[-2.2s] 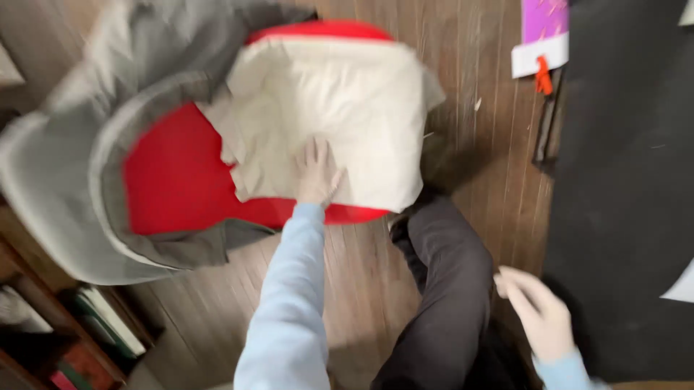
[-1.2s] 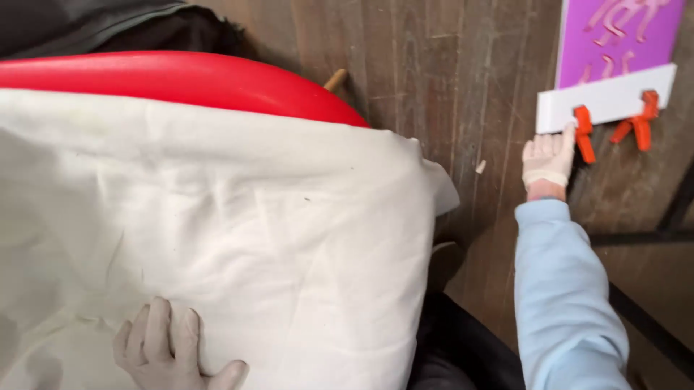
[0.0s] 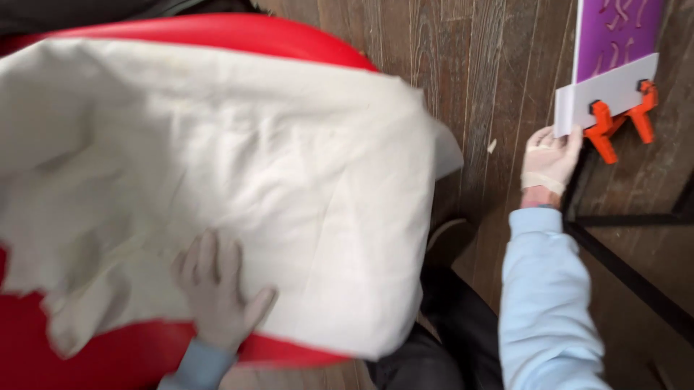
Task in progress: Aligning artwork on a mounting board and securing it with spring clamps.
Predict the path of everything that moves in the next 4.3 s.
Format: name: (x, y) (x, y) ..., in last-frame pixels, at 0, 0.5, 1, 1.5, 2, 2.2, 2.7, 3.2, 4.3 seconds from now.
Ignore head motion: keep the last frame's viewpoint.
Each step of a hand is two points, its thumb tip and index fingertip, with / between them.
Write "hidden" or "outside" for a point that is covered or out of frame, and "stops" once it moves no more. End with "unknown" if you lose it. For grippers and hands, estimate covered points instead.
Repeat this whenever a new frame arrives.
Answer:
purple artwork in white boards with orange clamps: (613, 60) (416, 346) hidden hidden hidden hidden hidden hidden hidden
left hand: (273, 285)/(235, 242) outside unknown
right hand: (583, 131)/(572, 121) outside unknown

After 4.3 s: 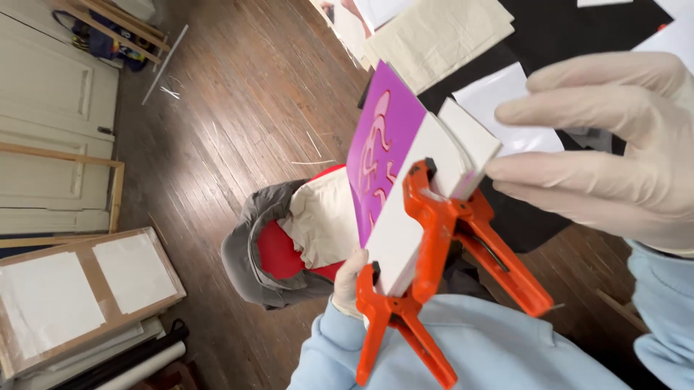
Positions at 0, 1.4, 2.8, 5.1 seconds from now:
purple artwork in white boards with orange clamps: (401, 173) (387, 181) (371, 153) (470, 125)
glossy white paper sheet: (501, 103) (501, 103) (501, 103) (557, 68)
left hand: (363, 252)/(395, 227) (356, 265)/(370, 231) (356, 207)/(360, 198) (454, 103)/(460, 80)
right hand: (520, 184)/(503, 165) (554, 223)/(545, 231) (544, 162)/(558, 147) (594, 80)/(599, 75)

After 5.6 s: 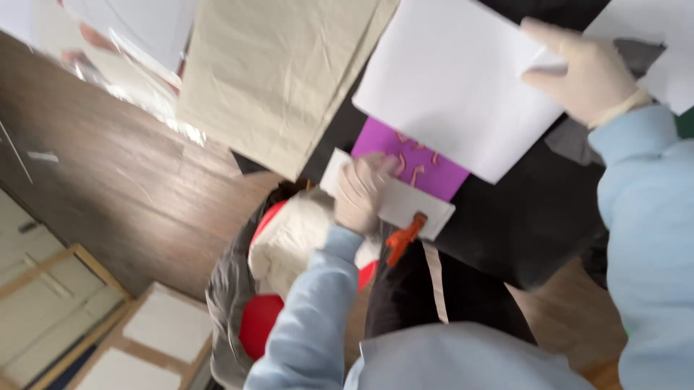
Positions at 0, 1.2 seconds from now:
left hand: (384, 166)/(392, 150) (385, 237)/(380, 230)
right hand: (523, 76)/(529, 26) (646, 73)/(638, 24)

